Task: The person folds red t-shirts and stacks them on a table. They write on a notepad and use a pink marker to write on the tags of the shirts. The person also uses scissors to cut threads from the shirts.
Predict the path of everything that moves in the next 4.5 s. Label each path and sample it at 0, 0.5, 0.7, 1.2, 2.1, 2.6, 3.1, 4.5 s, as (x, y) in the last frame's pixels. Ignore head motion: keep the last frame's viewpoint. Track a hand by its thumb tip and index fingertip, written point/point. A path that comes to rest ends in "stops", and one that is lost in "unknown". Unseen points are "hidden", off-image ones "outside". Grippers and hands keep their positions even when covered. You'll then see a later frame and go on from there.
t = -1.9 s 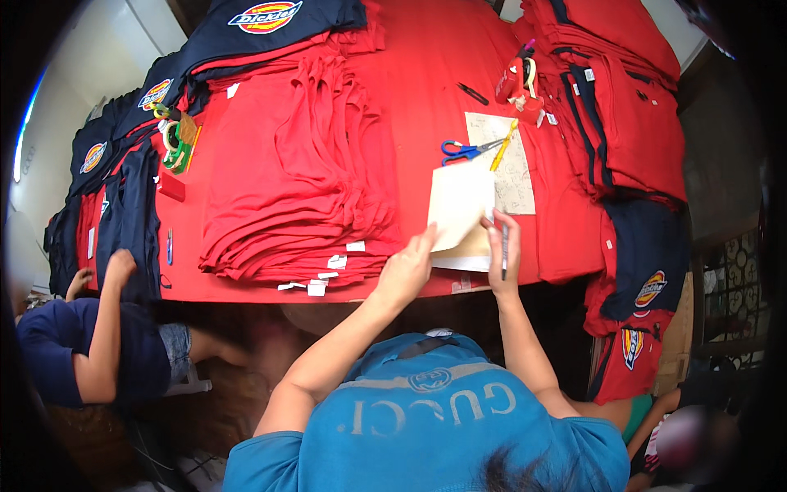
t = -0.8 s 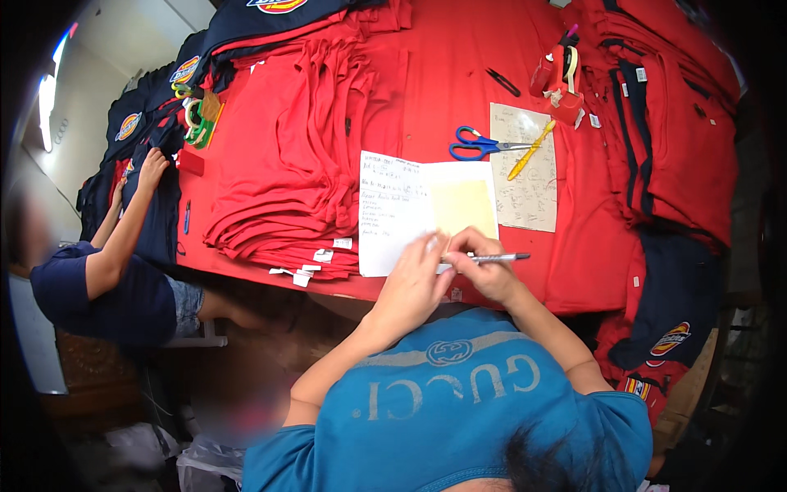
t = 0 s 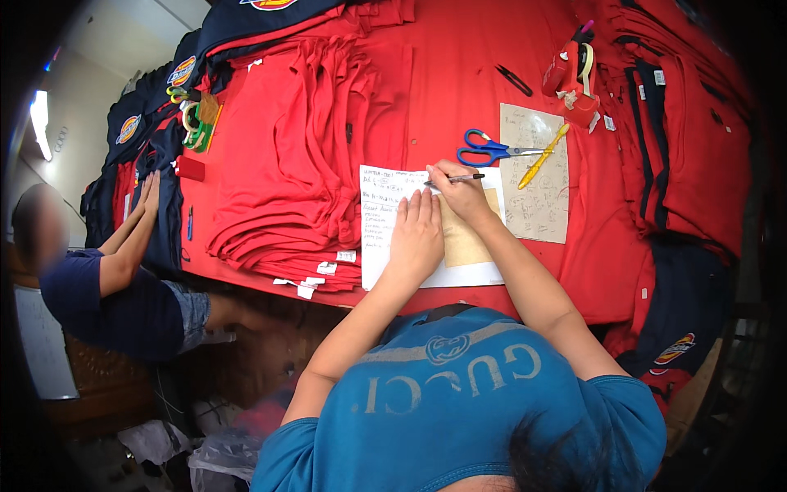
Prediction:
white notebook: (432, 226) (432, 226) (432, 226) (432, 226) (432, 226) (434, 226) (466, 241) (556, 255)
ballpoint pen: (456, 178) (455, 181) (456, 179) (510, 192) (489, 242) (520, 244) (571, 239) (535, 142)
left hand: (434, 224)/(431, 195) (434, 224)/(431, 196) (437, 226)/(432, 196) (445, 239)/(444, 229) (465, 270)/(465, 261) (387, 261)/(387, 247) (429, 268)/(437, 244) (519, 203)/(507, 161)
right hand: (431, 169)/(436, 179) (432, 169)/(440, 178) (434, 168)/(442, 177) (488, 171)/(477, 194) (456, 242)/(452, 230) (512, 248)/(507, 234) (564, 237)/(580, 227) (524, 144)/(522, 133)

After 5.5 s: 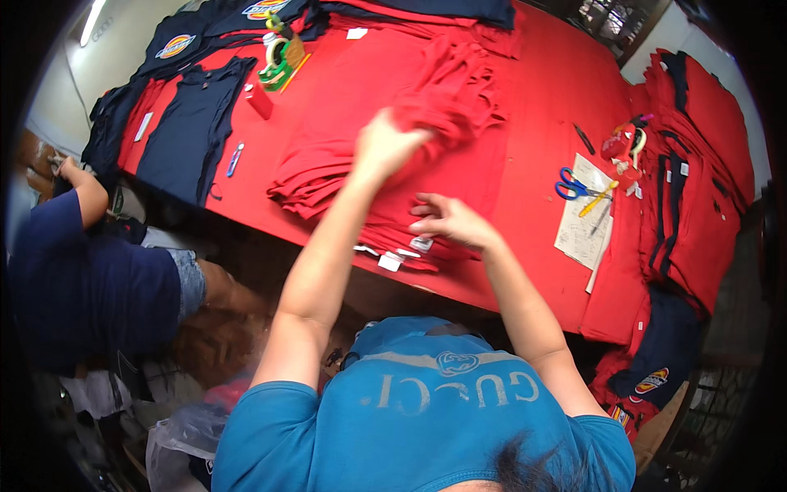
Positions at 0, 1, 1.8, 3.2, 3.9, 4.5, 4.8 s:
stack of red t-shirts with white tags: (387, 148) (407, 102) (435, 130) (449, 184) (438, 184) (427, 165) (427, 165)
pink marker: (647, 118) (647, 118) hidden (659, 115) (371, 211) (404, 207) (373, 198)
left hand: (430, 133)/(408, 110) (400, 157)/(300, 135) (245, 182)/(256, 130) (421, 313)/(389, 297) (424, 321)/(414, 315) (268, 214)/(266, 216) (354, 247)/(347, 235)
right hand: (416, 220)/(415, 203) outside outside (660, 114)/(667, 108) (361, 228)/(350, 193) (392, 215)/(387, 193) (343, 212)/(349, 216)

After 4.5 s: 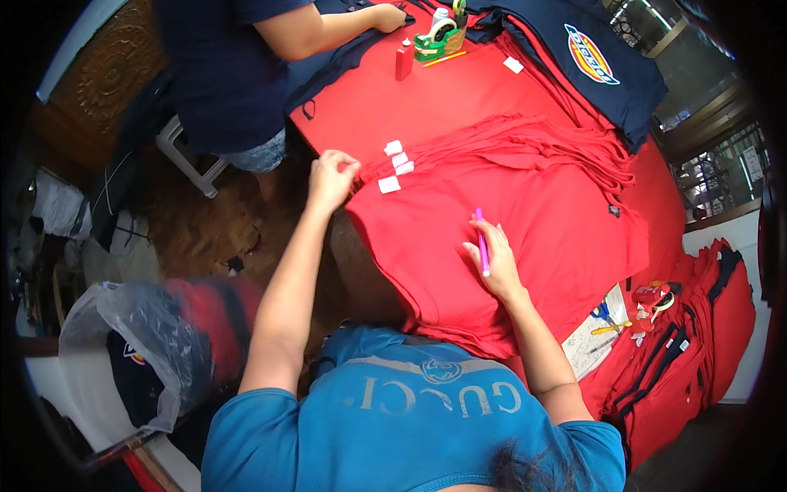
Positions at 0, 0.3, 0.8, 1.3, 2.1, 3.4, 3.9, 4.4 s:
pink marker: (482, 245) (486, 233) (456, 196) (447, 197) (467, 202) (457, 207) (460, 210) (452, 204)
pink marker cap: hidden hidden (390, 182) (383, 186) (401, 172) (398, 188) (406, 193) (398, 187)
left hand: (356, 166)/(351, 165) (435, 254)/(432, 239) (397, 183)/(391, 182) (398, 185)/(402, 185) (411, 173)/(413, 173) (413, 188)/(417, 192) (411, 199)/(407, 182) (412, 186)/(414, 186)
right hand: (467, 244)/(473, 223) (448, 220)/(448, 226) (432, 169)/(420, 174) (421, 173)/(417, 181) (442, 179)/(438, 183) (438, 185)/(432, 189) (442, 184)/(440, 186) (435, 184)/(427, 188)

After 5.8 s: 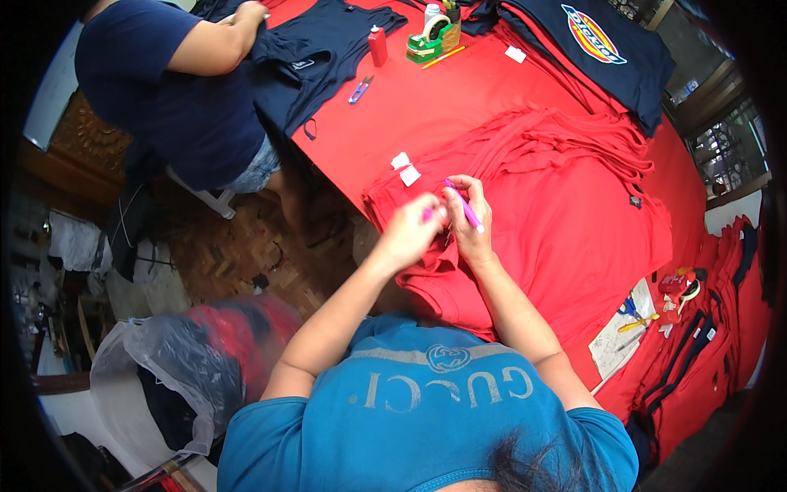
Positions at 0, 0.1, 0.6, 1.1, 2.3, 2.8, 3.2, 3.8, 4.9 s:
pink marker: (466, 208) (468, 209) (473, 211) (471, 205) (479, 191) (492, 194) (489, 194) (482, 198) (477, 196)
pink marker cap: (428, 214) (415, 186) (407, 180) (441, 226) (438, 218) (411, 183) (417, 185) (410, 184) (394, 163)
left hand: (444, 213)/(444, 210) (423, 184)/(417, 175) (427, 182)/(430, 185) (456, 222)/(453, 217) (451, 213)/(454, 210) (411, 178)/(401, 171) (427, 182)/(410, 166) (428, 176)/(431, 179) (406, 160)/(407, 161)
right hand: (447, 190)/(453, 181) (447, 191)/(452, 182) (451, 189)/(447, 189) (458, 187)/(459, 178) (464, 170)/(460, 165) (479, 174)/(468, 172) (474, 173)/(463, 172) (460, 179)/(452, 182) (455, 177)/(449, 176)

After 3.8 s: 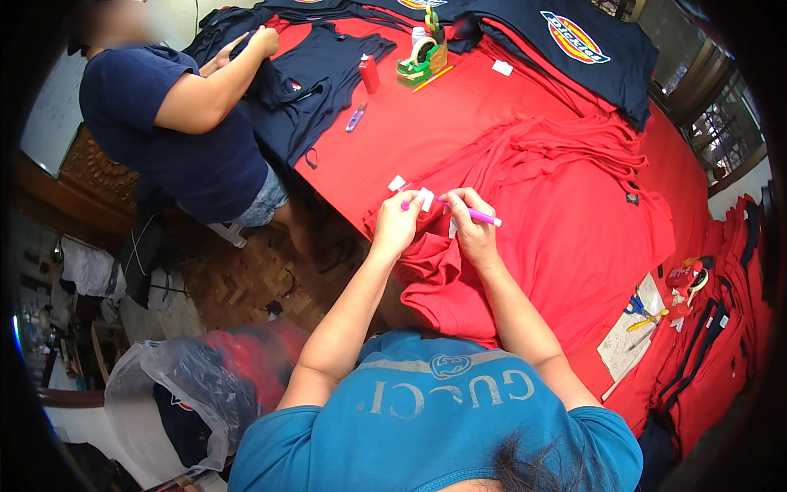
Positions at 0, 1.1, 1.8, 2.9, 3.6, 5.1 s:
pink marker: (473, 213) (469, 212) (460, 213) (459, 212) (465, 207) (456, 209)
pink marker cap: (406, 205) (390, 186) (406, 208) (408, 202) (410, 204) (417, 208)
left hand: (422, 196)/(426, 199) (401, 183)/(402, 184) (416, 204)/(411, 200) (406, 198)/(403, 189) (425, 204)/(432, 200) (421, 202)/(420, 201)
right hand: (451, 197)/(444, 200) (446, 195)/(441, 194) (439, 197)/(440, 191) (437, 197)/(439, 195) (442, 194)/(440, 194) (434, 195)/(439, 187)

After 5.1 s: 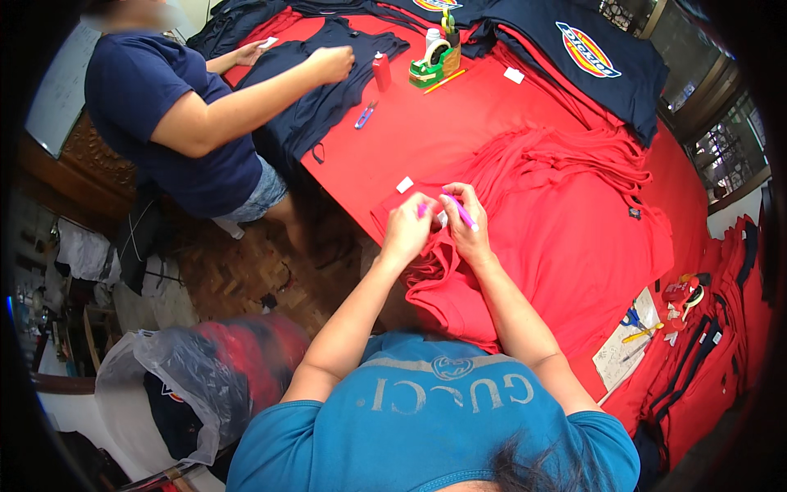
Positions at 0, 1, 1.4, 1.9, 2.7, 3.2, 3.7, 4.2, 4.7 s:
stack of red t-shirts with white tags: (541, 236) (541, 236) (541, 236) (541, 236) (541, 236) (541, 244) (539, 246) (534, 253) (530, 252)
pink marker: (462, 213) (473, 200) (488, 155) (481, 224) (489, 234) (446, 247) (475, 271) (460, 255) (467, 248)
pink marker cap: (423, 209) (403, 220) (430, 250) (423, 229) hidden hidden hidden hidden hidden
left hand: (427, 204)/(426, 202) (423, 203)/(426, 195) (435, 243)/(436, 224) (429, 222)/(431, 215) (405, 223)/(393, 199) (413, 250)/(411, 238) (400, 235)/(388, 224) (403, 236)/(396, 226) (411, 232)/(405, 219)
right hand: (442, 197)/(447, 190) (451, 183)/(450, 174) (469, 136)/(451, 130) (463, 206)/(451, 224) (470, 220)/(462, 229) (431, 252)/(428, 230) (458, 276)/(450, 258) (446, 263)/(446, 256) (443, 252)/(446, 249)

